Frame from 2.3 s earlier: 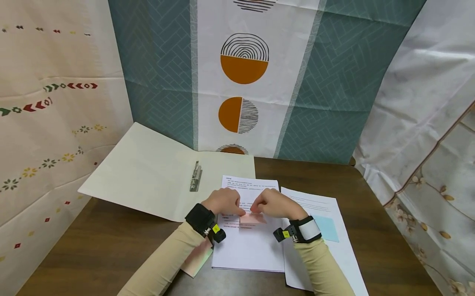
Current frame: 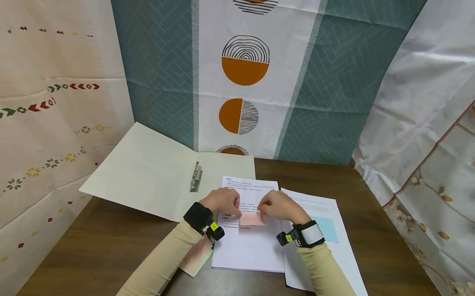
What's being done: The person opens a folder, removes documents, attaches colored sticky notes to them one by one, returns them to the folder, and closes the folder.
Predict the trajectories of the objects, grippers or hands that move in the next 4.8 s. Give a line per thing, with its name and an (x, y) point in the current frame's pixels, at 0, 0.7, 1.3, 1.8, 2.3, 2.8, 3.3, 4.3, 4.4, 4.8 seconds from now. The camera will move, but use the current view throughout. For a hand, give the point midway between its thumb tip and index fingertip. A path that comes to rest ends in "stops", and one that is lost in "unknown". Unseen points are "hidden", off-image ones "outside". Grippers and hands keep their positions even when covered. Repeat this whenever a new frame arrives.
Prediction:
white document with blue and green sticky notes: (325, 240) (325, 240) (325, 240) (318, 238) (315, 239) (309, 239) (314, 234) (282, 219) (278, 217) (256, 213)
left hand: (235, 213) (237, 216) (237, 216) (237, 217) (237, 217) (237, 217) (237, 217) (219, 203) (217, 203) (212, 201)
right hand: (259, 210) (292, 200) (332, 217) (333, 228) (331, 232) (331, 226) (337, 217) (304, 204) (298, 203) (278, 198)

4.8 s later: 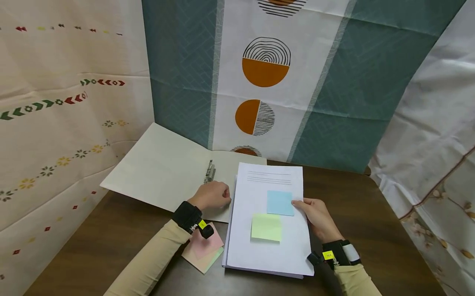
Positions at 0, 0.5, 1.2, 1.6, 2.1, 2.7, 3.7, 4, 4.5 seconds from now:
white document with blue and green sticky notes: (270, 215) (266, 220) stops
left hand: (225, 200) (228, 203) (231, 210) stops
right hand: (291, 201) (286, 206) (287, 209) (303, 206) (297, 207) (289, 205) (283, 202) (290, 200) (283, 206)

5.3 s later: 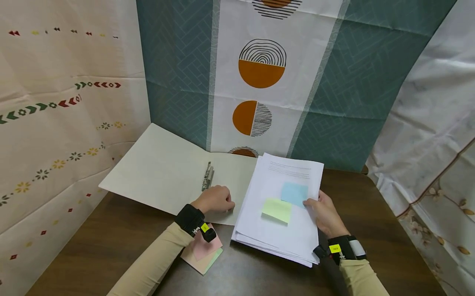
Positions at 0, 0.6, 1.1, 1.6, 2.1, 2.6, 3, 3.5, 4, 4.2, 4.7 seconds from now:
white document with blue and green sticky notes: (281, 204) (290, 201) (291, 200) (292, 199) (294, 202) (297, 203) (297, 206) (291, 207) (283, 207) (279, 207) (276, 208)
cream folder with metal clip: (200, 179) (200, 179) (200, 179) (201, 180) (206, 181) (221, 187) (235, 197) (237, 199) stops
left hand: (227, 208) (221, 190) (200, 185) (195, 196) (203, 199) (218, 205) (232, 215) (233, 219) (233, 222) stops
right hand: (303, 193) (311, 192) (313, 192) (313, 192) (315, 195) (318, 196) (320, 197) (313, 197) (302, 196) (299, 196) (296, 196)

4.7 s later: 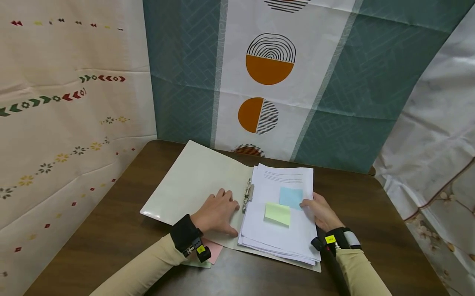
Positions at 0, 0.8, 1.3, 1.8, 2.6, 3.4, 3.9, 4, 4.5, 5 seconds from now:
right hand: (301, 197) (308, 197) (315, 185) (307, 181) (279, 194) (247, 241) (249, 245) (248, 246) (253, 223) (307, 203)

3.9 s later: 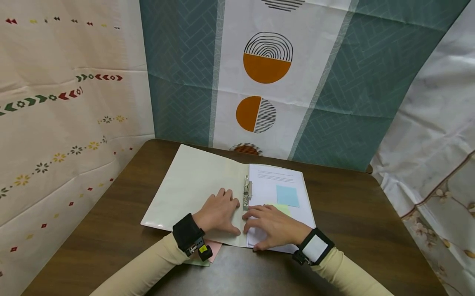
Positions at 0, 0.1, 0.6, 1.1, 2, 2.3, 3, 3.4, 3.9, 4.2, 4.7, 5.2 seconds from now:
left hand: (236, 221) (236, 221) (236, 221) (236, 221) (237, 221) (237, 221) (237, 221) (237, 221) (245, 214) (249, 223) (251, 232) (250, 236)
right hand: (247, 243) (247, 244) (251, 221) (304, 201) (300, 221) (299, 238) (296, 236) (297, 221) (299, 219) (297, 211) (283, 193) (260, 186)

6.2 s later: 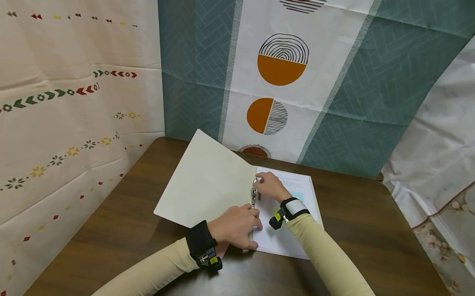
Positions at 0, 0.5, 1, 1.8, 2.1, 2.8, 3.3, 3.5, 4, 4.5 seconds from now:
right hand: (252, 179) (251, 181) (253, 179) (253, 184) (254, 191) (251, 201) (251, 204) (251, 207) (252, 206) (253, 211)

